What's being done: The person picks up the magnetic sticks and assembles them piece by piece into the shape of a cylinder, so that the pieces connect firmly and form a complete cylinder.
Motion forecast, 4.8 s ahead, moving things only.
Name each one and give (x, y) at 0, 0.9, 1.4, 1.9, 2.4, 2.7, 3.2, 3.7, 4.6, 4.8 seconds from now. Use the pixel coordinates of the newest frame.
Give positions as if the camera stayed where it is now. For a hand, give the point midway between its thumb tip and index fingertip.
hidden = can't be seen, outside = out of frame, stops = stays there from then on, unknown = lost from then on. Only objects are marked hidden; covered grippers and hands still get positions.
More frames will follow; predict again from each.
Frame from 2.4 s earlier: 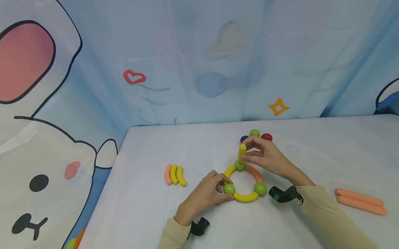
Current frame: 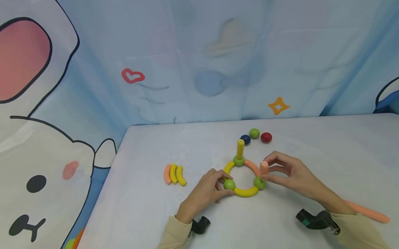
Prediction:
straight yellow magnetic stick: (240, 149) (233, 149) (229, 156) (218, 156) (218, 156) (219, 159) (220, 159) (220, 162) (225, 167) (224, 175)
straight orange magnetic stick: (264, 170) (260, 169) (263, 164) (250, 152) (249, 151) (250, 151) (249, 151) (249, 151) (248, 149) (241, 151)
straight orange magnetic stick: (367, 212) (367, 212) (367, 212) (367, 212) (328, 195) (301, 183) (247, 181) (253, 183) (267, 181) (269, 180)
right hand: (272, 171) (278, 174) (295, 175) (343, 186) unknown

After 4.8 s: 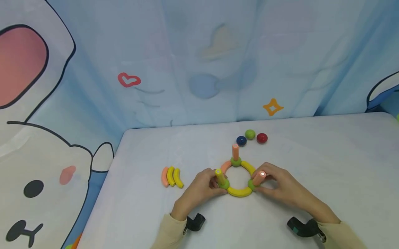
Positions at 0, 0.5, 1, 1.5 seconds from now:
straight yellow magnetic stick: (221, 176) (222, 186) stops
left hand: (236, 186) (238, 195) stops
right hand: (263, 185) (273, 169) (268, 139) (270, 138)

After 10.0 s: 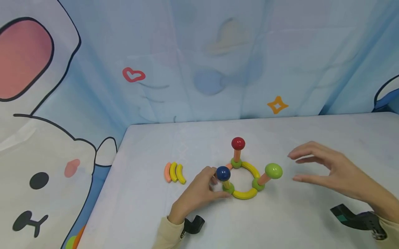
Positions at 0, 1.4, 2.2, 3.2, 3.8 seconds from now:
curved yellow magnetic stick: (180, 174) (180, 174) (180, 174) (185, 170) (203, 154)
left hand: (238, 187) (240, 179) (240, 183) (197, 169) (217, 158)
right hand: (298, 166) (267, 180) (271, 180) (276, 150) (252, 146)

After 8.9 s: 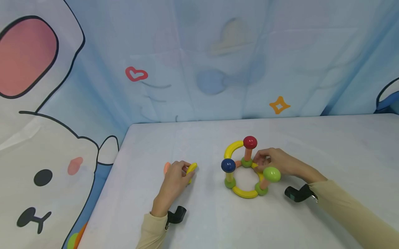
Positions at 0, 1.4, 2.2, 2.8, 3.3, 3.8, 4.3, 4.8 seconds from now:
straight yellow magnetic stick: (229, 177) (230, 171) (234, 165) (233, 165) (233, 164) (233, 153) stops
straight orange magnetic stick: (248, 154) (257, 159) (266, 164) (266, 171) (265, 172) (262, 170) stops
straight orange magnetic stick: (264, 183) (261, 193) (256, 197) (247, 200) (246, 200) (234, 188) stops
red magnetic ball: (250, 142) (261, 147) (270, 152) (271, 160) (270, 160) (266, 157) stops
green magnetic ball: (272, 174) (268, 184) (260, 187) (250, 190) (247, 190) (234, 176) stops
blue magnetic ball: (228, 165) (229, 160) (234, 153) (232, 153) (232, 151) (234, 139) stops
curved yellow magnetic stick: (233, 147) (241, 146) (251, 145) (252, 149) (252, 148) (253, 142) stops
curved yellow magnetic stick: (191, 169) (193, 171) (200, 173) (202, 174) (201, 174) (203, 171) (207, 160) (217, 155)
left hand: (204, 169) (205, 170) (213, 173) (216, 174) (215, 174) (217, 171) (221, 160) (230, 153)
right hand: (262, 167) (263, 167) (270, 173) (271, 183) (269, 185) (270, 179) (276, 144) (243, 140)

